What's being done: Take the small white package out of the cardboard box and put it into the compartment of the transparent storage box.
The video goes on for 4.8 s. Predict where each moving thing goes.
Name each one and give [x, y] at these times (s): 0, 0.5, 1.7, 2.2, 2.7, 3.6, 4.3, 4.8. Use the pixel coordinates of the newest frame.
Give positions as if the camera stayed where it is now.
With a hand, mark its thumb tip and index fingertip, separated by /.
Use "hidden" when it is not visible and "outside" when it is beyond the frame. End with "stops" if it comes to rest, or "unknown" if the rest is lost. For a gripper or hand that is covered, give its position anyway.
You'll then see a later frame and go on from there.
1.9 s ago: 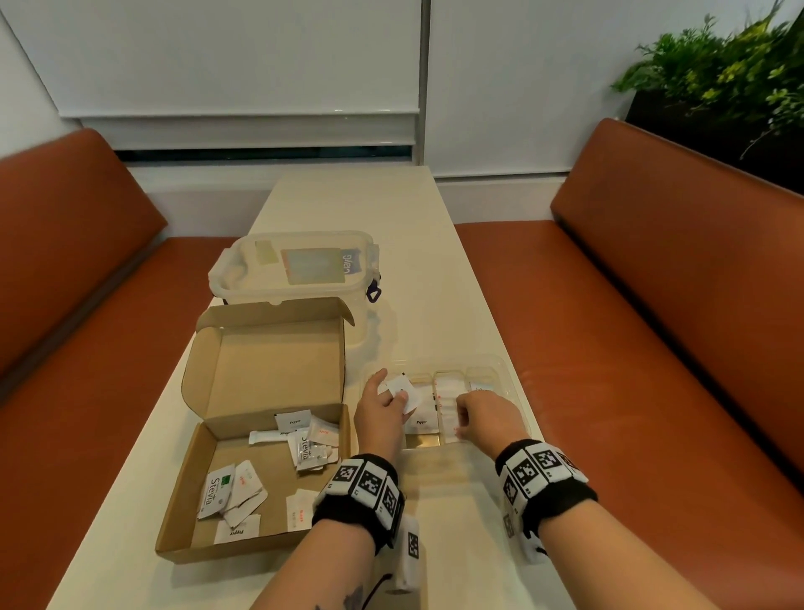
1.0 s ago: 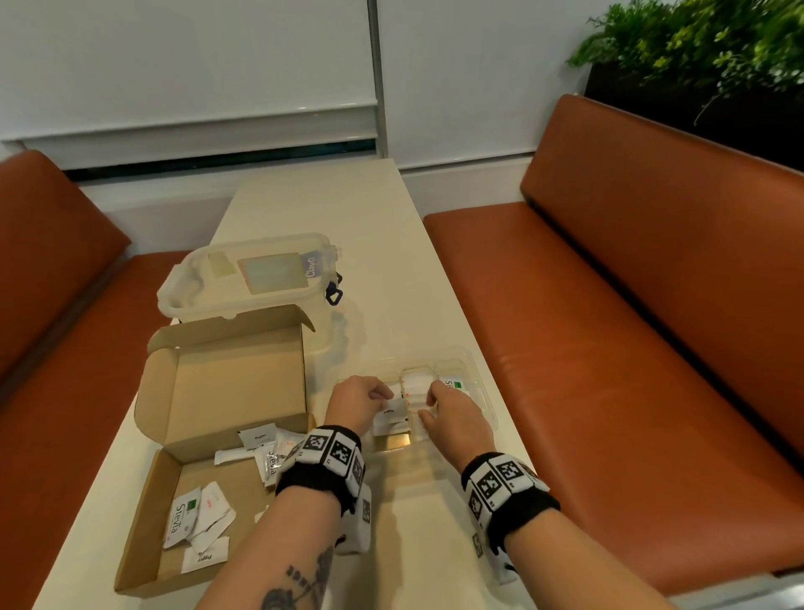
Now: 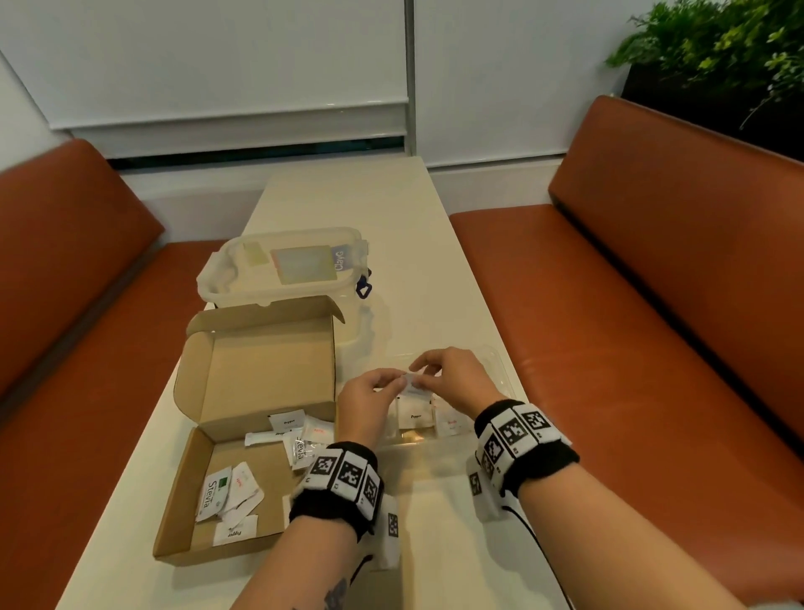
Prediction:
small white pepper packet: [412, 381] [409, 406] hidden [404, 419] stops
bunch of small white packets: [239, 497] [239, 497] [239, 497] [239, 497] [236, 502] [233, 511] [222, 456] [254, 452]
left hand: [405, 377]/[406, 375] [355, 422]/[357, 373] [348, 388]/[356, 362] [165, 482]/[169, 445] [168, 486]/[193, 435] [165, 483]/[177, 435] [215, 430]/[223, 432] [249, 445]/[250, 432]
right hand: [413, 377]/[412, 376] [422, 401]/[417, 406] [372, 392]/[374, 383] [233, 484]/[248, 465] [224, 506]/[250, 446] [225, 527]/[228, 508] [264, 457]/[285, 413] [259, 468]/[267, 428]

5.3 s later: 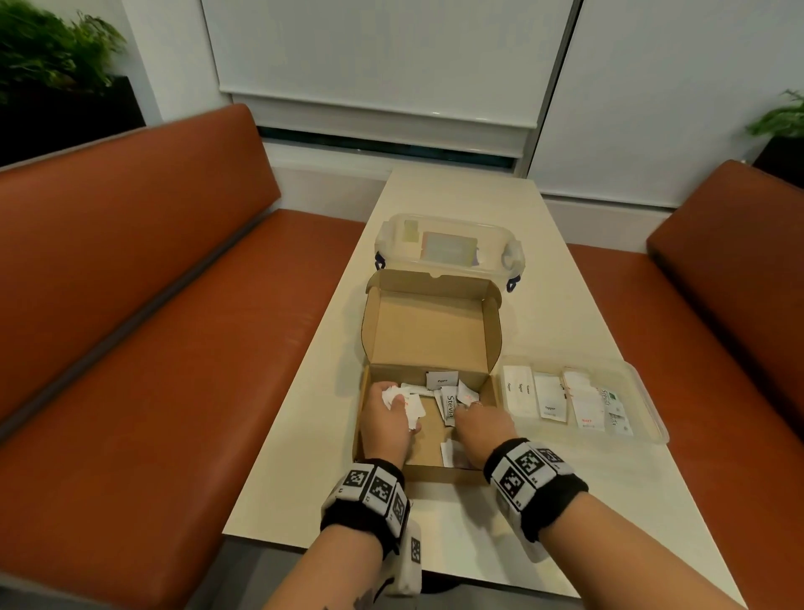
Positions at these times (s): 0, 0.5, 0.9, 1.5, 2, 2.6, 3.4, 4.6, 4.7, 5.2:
bunch of small white packets: [404, 402] [397, 401] [395, 398] [512, 381] [605, 402] [566, 392] [538, 377] [536, 378] [542, 379] [552, 382]
small white pepper packet: hidden hidden hidden hidden hidden hidden [589, 377] [565, 405] stops
left hand: [394, 395]/[398, 386] [384, 394]/[386, 385] [383, 392]/[380, 382] [488, 368]/[500, 365] [584, 391]/[581, 390] [569, 387]/[532, 373] [537, 369]/[532, 371] [540, 371]/[541, 375] [544, 369]/[542, 379] [536, 369]/[544, 373]
right hand: [464, 431]/[462, 415] [446, 459]/[445, 422] [436, 459]/[430, 430] [519, 379]/[507, 376] [624, 422]/[606, 388] [609, 414]/[609, 383] [589, 381]/[598, 382] [548, 359]/[546, 367] [548, 363]/[548, 367] [567, 366]/[564, 364]

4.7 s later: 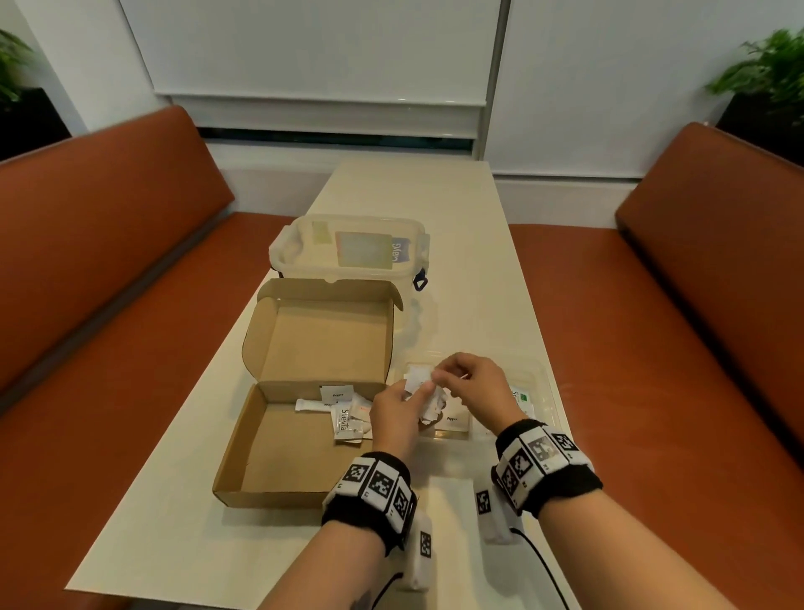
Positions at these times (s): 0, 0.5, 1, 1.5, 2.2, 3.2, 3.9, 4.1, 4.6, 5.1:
bunch of small white packets: [425, 391] [437, 393] [434, 391] [431, 391] [446, 395] [435, 385] [418, 388] [418, 387] [429, 387] [440, 390]
small white packet with red print: hidden [454, 389] [452, 383] [482, 415] [485, 422] [485, 422] hidden hidden hidden hidden
small white packet: hidden hidden hidden hidden hidden [452, 372] [446, 412] [446, 413] [452, 423] [452, 423]
left hand: [432, 378]/[432, 388] [428, 378]/[436, 382] [432, 375]/[439, 383] [427, 378]/[434, 390] [444, 382]/[450, 391] [446, 377]/[441, 371] [416, 375]/[413, 366] [417, 377]/[415, 366] [421, 379]/[436, 367] [434, 387]/[445, 361]
right hand: [434, 372]/[435, 376] [456, 373]/[452, 372] [457, 385]/[466, 385] [488, 426]/[484, 425] [465, 374]/[464, 371] [461, 370]/[455, 370] [448, 411]/[456, 407] [450, 415]/[457, 405] [426, 389]/[429, 370] [443, 387]/[453, 382]

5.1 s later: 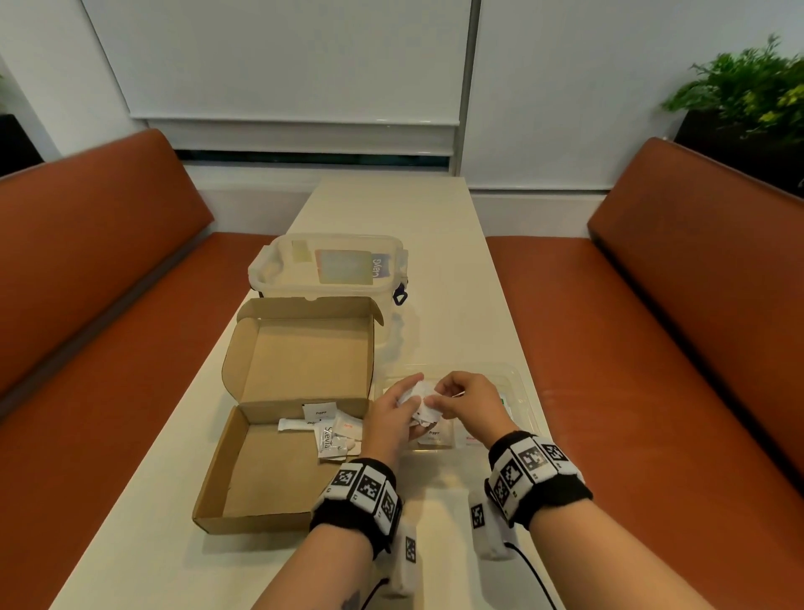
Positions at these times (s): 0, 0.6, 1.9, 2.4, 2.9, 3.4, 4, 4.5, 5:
bunch of small white packets: [422, 402] [441, 400] [430, 408] [432, 410] [432, 410] [434, 408] [426, 405] [429, 410] [408, 395]
small white packet with red print: hidden [449, 381] [467, 422] [467, 423] [466, 423] [466, 424] [468, 432] stops
small white pepper packet: hidden hidden hidden hidden hidden hidden [451, 388] [442, 400] [432, 388]
left hand: [416, 399]/[426, 374] [446, 389]/[450, 391] [423, 398]/[431, 390] [423, 399]/[432, 391] [427, 400]/[436, 392] [430, 401]/[441, 385] [439, 409]/[432, 373] [431, 390]/[435, 388] [399, 381]/[398, 381]
right hand: [425, 400]/[434, 394] [453, 374]/[457, 378] [472, 439]/[484, 434] [470, 430]/[479, 429] [469, 440]/[485, 431] [471, 428]/[484, 426] [462, 377]/[461, 376] [436, 385]/[444, 382] [447, 388]/[444, 395]

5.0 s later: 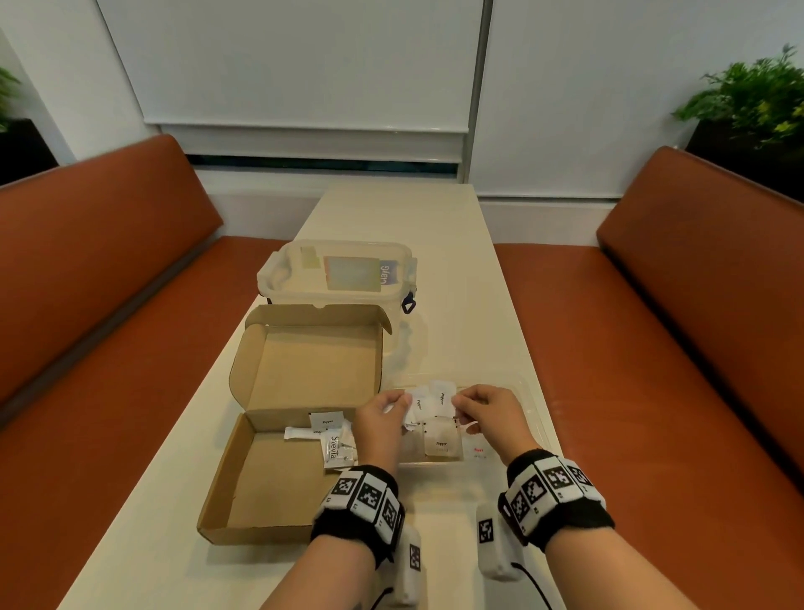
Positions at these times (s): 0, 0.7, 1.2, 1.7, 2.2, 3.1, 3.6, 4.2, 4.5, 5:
bunch of small white packets: [416, 406] [403, 409] [405, 411] [408, 413] [403, 420] [415, 413] [449, 390] [444, 399] [435, 403] [425, 394]
small white pepper packet: [441, 399] [437, 434] [437, 441] [440, 446] hidden hidden hidden hidden hidden hidden
small white pepper packet: hidden hidden hidden hidden hidden hidden hidden [460, 406] [454, 409] [454, 387]
left hand: [407, 391]/[407, 391] [389, 397]/[390, 393] [393, 398]/[393, 396] [400, 397]/[401, 395] [399, 400]/[403, 396] [415, 387]/[417, 386] [435, 399]/[457, 371] [445, 373]/[452, 366] [449, 386]/[452, 391] [430, 381]/[435, 380]
right hand: [456, 399]/[453, 406] [447, 424]/[436, 427] [444, 435]/[441, 432] [417, 410]/[421, 412] [448, 432]/[440, 435] [437, 395]/[433, 403] [449, 391]/[460, 381] [456, 390]/[455, 385] [451, 388]/[459, 374] [459, 385]/[461, 382]

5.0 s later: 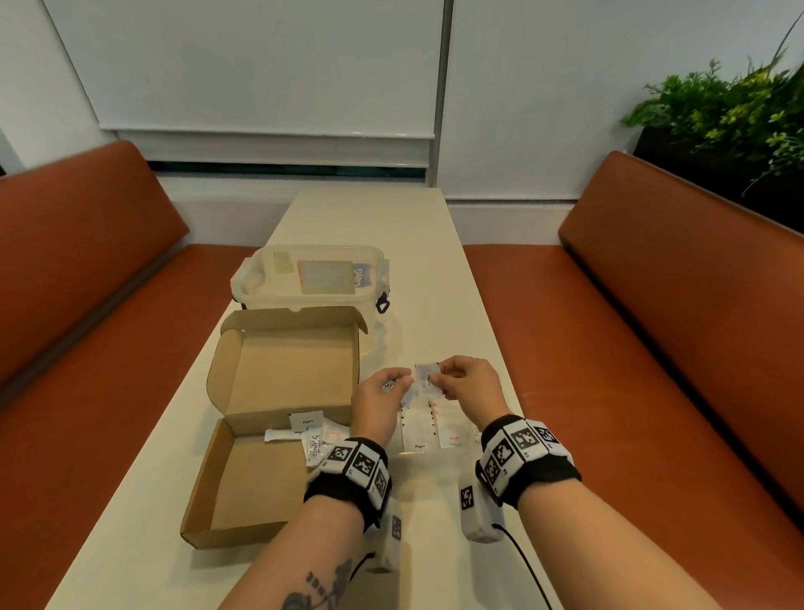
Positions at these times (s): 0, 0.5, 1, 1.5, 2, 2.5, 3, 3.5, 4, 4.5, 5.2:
white and green Stevia packet: hidden [381, 401] [382, 403] [382, 403] [382, 402] [436, 393] [477, 412] [476, 417] [477, 423] [479, 430] [479, 430]
small white pepper packet: [428, 379] [411, 423] [409, 427] [412, 434] [418, 436] stops
left hand: [406, 376]/[411, 375] [380, 393]/[388, 379] [378, 396]/[387, 381] [380, 397]/[389, 381] [381, 400]/[368, 359] [432, 392]/[421, 376] [472, 449]/[471, 444] [473, 448]/[470, 443] [455, 416]/[449, 415] [266, 407]/[269, 399] [260, 437]/[263, 425]
right hand: [434, 378]/[435, 375] [426, 424]/[416, 429] [419, 439]/[416, 434] [417, 438]/[414, 424] [413, 417]/[412, 406] [448, 386]/[449, 387] [497, 410]/[488, 415] [490, 421]/[485, 420] [468, 406]/[467, 403] [307, 441]/[320, 415] [323, 437]/[328, 438]

